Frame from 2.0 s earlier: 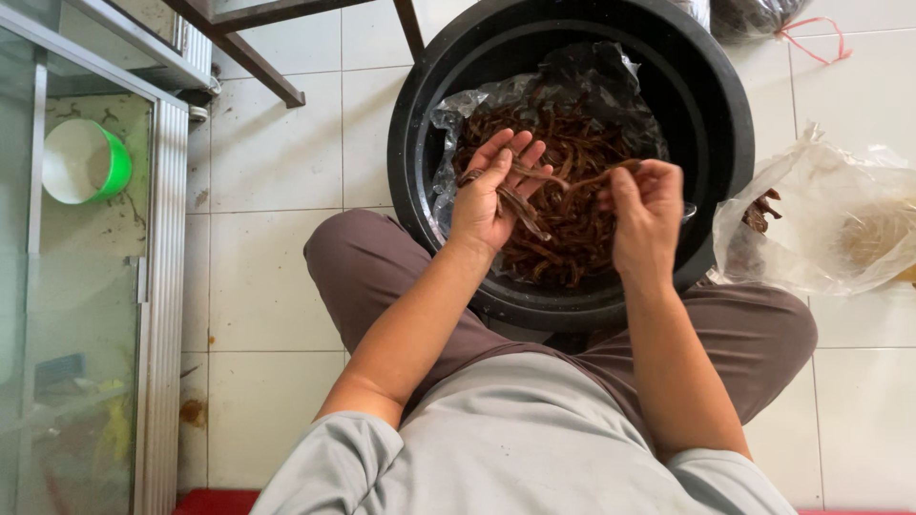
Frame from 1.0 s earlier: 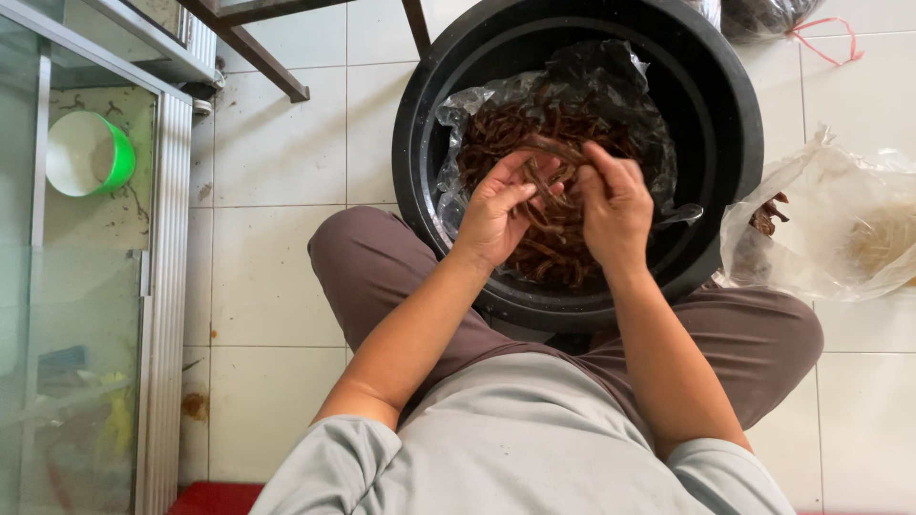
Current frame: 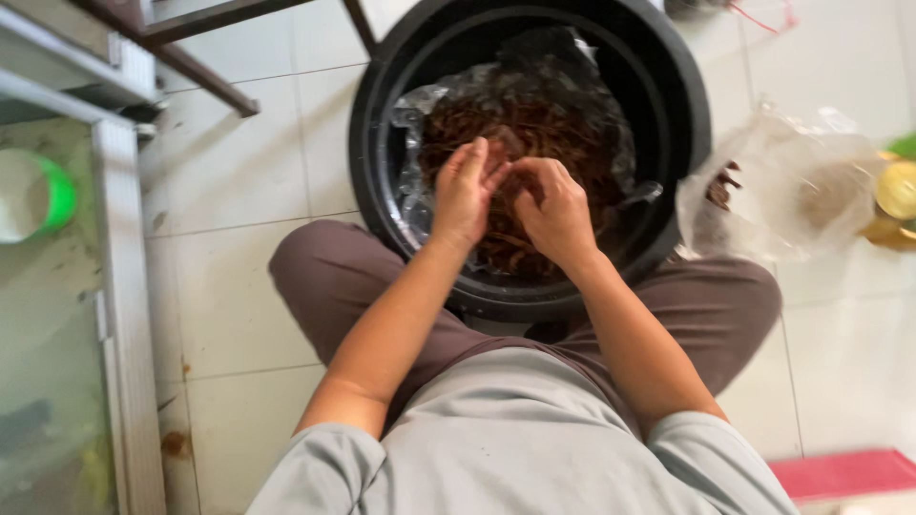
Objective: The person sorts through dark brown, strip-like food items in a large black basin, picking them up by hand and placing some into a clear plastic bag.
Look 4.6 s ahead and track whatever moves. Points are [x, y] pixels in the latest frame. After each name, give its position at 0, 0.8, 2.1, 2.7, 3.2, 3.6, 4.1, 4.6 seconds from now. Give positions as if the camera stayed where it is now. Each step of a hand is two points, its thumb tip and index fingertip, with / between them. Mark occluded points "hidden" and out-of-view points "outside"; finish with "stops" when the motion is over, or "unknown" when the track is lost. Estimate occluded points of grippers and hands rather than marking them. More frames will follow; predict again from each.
large bundle of brown strips: [721, 187] hidden [755, 172] [750, 179] [743, 175] [796, 169] [818, 152] [339, 145]
clear plastic bag: [776, 190] [790, 182] [786, 198] [801, 200] [785, 195] [813, 192] [735, 204] [735, 204]
left hand: [480, 145]/[492, 139] [462, 204]/[456, 198] [455, 203]/[452, 201] [445, 193]/[443, 190] [457, 193]/[454, 189] [458, 181]/[456, 174] [516, 213]/[517, 180] [338, 161]/[355, 121]
right hand: [520, 192]/[516, 165] [714, 182]/[737, 177] [720, 183]/[752, 172] [720, 181]/[782, 174] [721, 165]/[748, 146] [776, 166]/[805, 152] [841, 155]/[889, 113] [399, 142]/[393, 126]

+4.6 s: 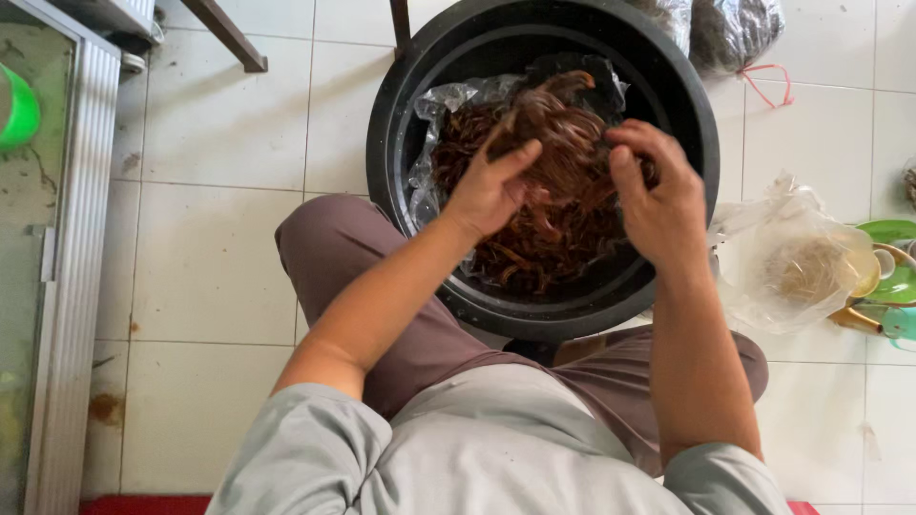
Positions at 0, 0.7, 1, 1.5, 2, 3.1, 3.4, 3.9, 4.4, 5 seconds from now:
large bundle of brown strips: [552, 136] [531, 138] [529, 136] [536, 137] [537, 128] [540, 143] [545, 145] stops
left hand: [531, 148]/[543, 118] [514, 136]/[526, 115] [514, 134]/[534, 122] [521, 139]/[527, 115] [530, 144]/[536, 121] [553, 160]/[549, 137] [548, 164]/[545, 140] [546, 174]/[540, 143] [547, 170]/[546, 145] [549, 172]/[548, 142]
right hand: [613, 153]/[616, 138] [686, 102]/[664, 116] [657, 108]/[634, 111] [636, 104]/[639, 79] [560, 144]/[561, 127] [558, 165]/[558, 163] [562, 164]/[566, 156] stops

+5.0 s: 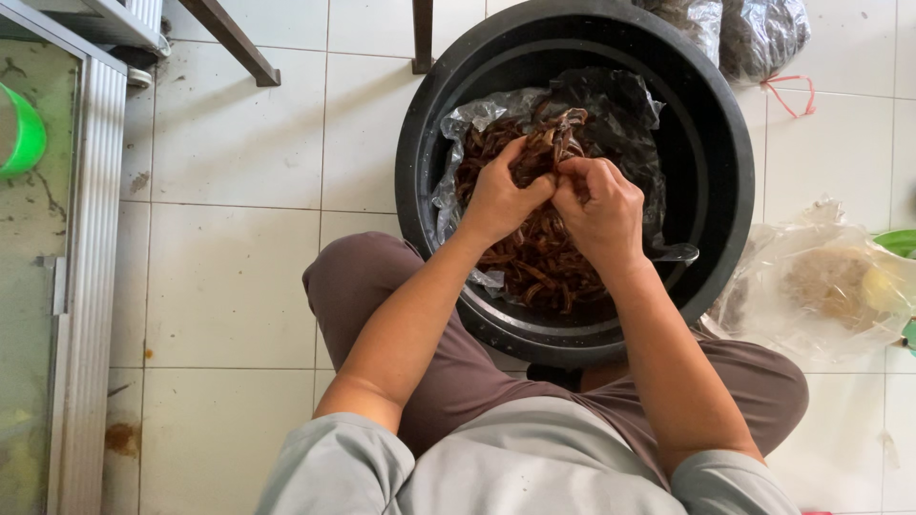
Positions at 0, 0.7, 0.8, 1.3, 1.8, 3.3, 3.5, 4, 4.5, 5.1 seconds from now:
large bundle of brown strips: [550, 150] [552, 158] [554, 155] [569, 180] [564, 171] [532, 139] [549, 136] [545, 146] stops
left hand: [552, 179]/[548, 147] [537, 159]/[534, 134] [536, 160]/[545, 141] [549, 180]/[554, 149] [561, 185]/[564, 158] [510, 137]/[536, 122] [525, 149]/[547, 133] [519, 144]/[541, 137] [510, 139]/[529, 125] [507, 135]/[536, 130]
right hand: [562, 175]/[569, 164] [663, 149]/[670, 121] [597, 177]/[604, 145] [667, 143]/[671, 143] [571, 186]/[590, 170] [625, 185]/[629, 165] [547, 160]/[559, 140] [585, 157]/[579, 149] [644, 154]/[640, 131] [652, 154]/[658, 153]

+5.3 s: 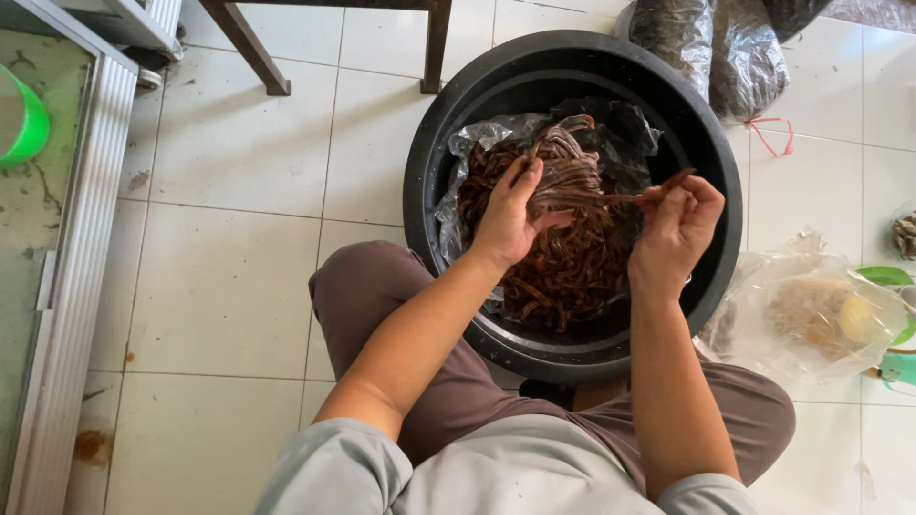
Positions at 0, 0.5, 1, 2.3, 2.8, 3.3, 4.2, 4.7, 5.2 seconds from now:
large bundle of brown strips: [561, 169] [546, 168] [552, 172] [561, 185] [565, 180] [552, 180] [553, 169] [581, 205] [556, 178]
left hand: [537, 162]/[557, 159] [516, 157]/[533, 148] [523, 162]/[545, 157] [536, 175]/[560, 174] [544, 178]/[547, 160] [520, 167]/[534, 158] [514, 158]/[540, 145] [584, 214]/[576, 185] [580, 207]/[547, 166]
right hand: [675, 183]/[680, 177] [581, 209]/[592, 186] [612, 188]/[617, 189] [575, 202]/[588, 192] [562, 215]/[572, 208] [673, 221]/[683, 206] [757, 201]/[757, 200] [628, 177]/[641, 181] [765, 188]/[767, 189]

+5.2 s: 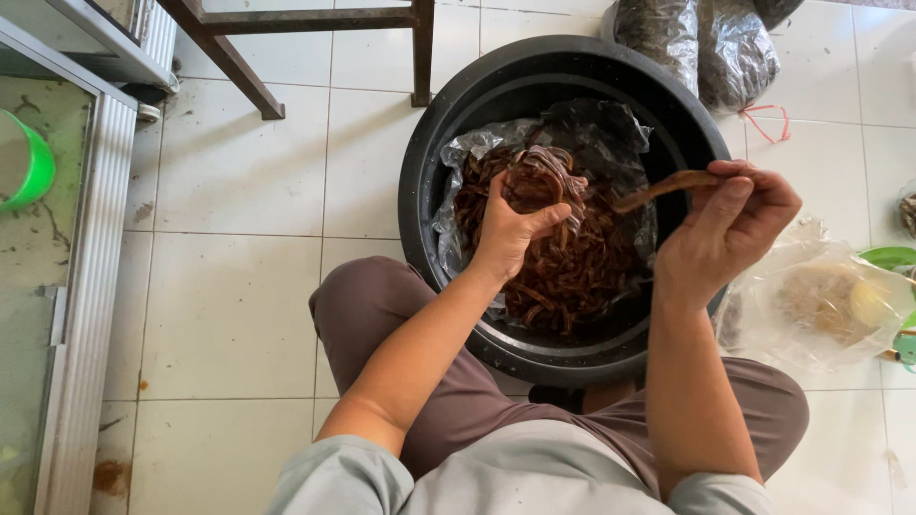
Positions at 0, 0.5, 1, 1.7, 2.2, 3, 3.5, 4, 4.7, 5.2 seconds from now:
large bundle of brown strips: [540, 183] [544, 186] [534, 172] [527, 171] [539, 196] [513, 183] [529, 192] [547, 235] [549, 212] [550, 208]
left hand: [565, 211]/[531, 172] [570, 218]/[534, 164] [530, 178]/[520, 166] [533, 187]/[508, 158] [537, 191]/[533, 175] [493, 165]/[496, 160] [506, 173]/[510, 162] [554, 212]/[558, 204] [562, 208]/[559, 195] [557, 202]/[558, 188]
right hand: [739, 180]/[742, 180] [566, 193]/[569, 181] [575, 206]/[578, 195] [568, 211]/[574, 198] [553, 196]/[566, 174] [681, 201]/[673, 188] [678, 205]/[668, 184] [649, 165]/[655, 153] [568, 213]/[580, 197] [599, 193]/[586, 197]

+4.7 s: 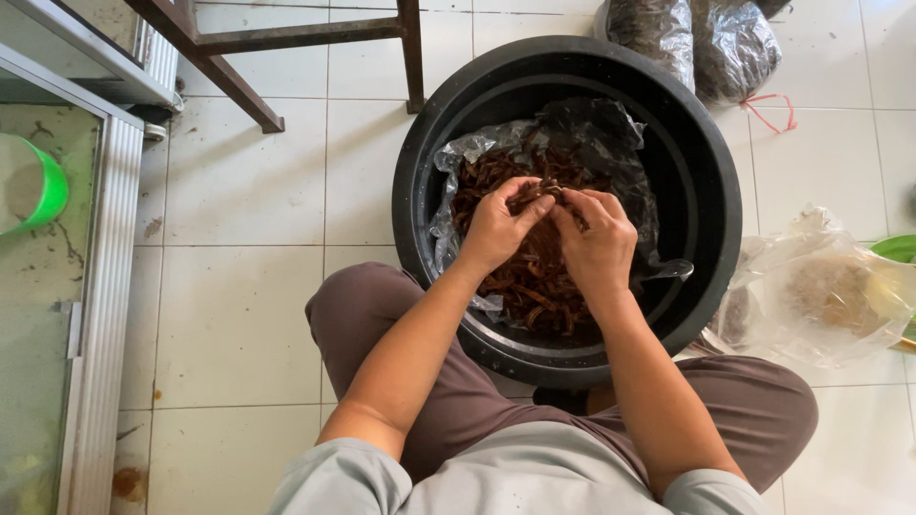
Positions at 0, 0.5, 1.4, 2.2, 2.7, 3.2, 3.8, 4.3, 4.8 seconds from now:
large bundle of brown strips: [538, 206] [540, 202] [543, 205] [533, 197] [533, 213] [533, 221] [539, 211] [539, 195] [557, 215]
left hand: [550, 202]/[549, 188] [546, 196]/[547, 182] [535, 195]/[546, 183] [512, 165]/[523, 165] [534, 188]/[546, 191] [549, 218]/[547, 195] [544, 202]/[545, 189] [521, 180]/[523, 151] [536, 202]/[544, 180]
right hand: [556, 206]/[568, 189] [586, 184]/[576, 189] [558, 192]/[557, 171] [668, 194]/[667, 186] [544, 207]/[547, 183] [627, 166]/[645, 151] [587, 186]/[584, 180] [603, 182]/[598, 166] [585, 197]/[564, 196]

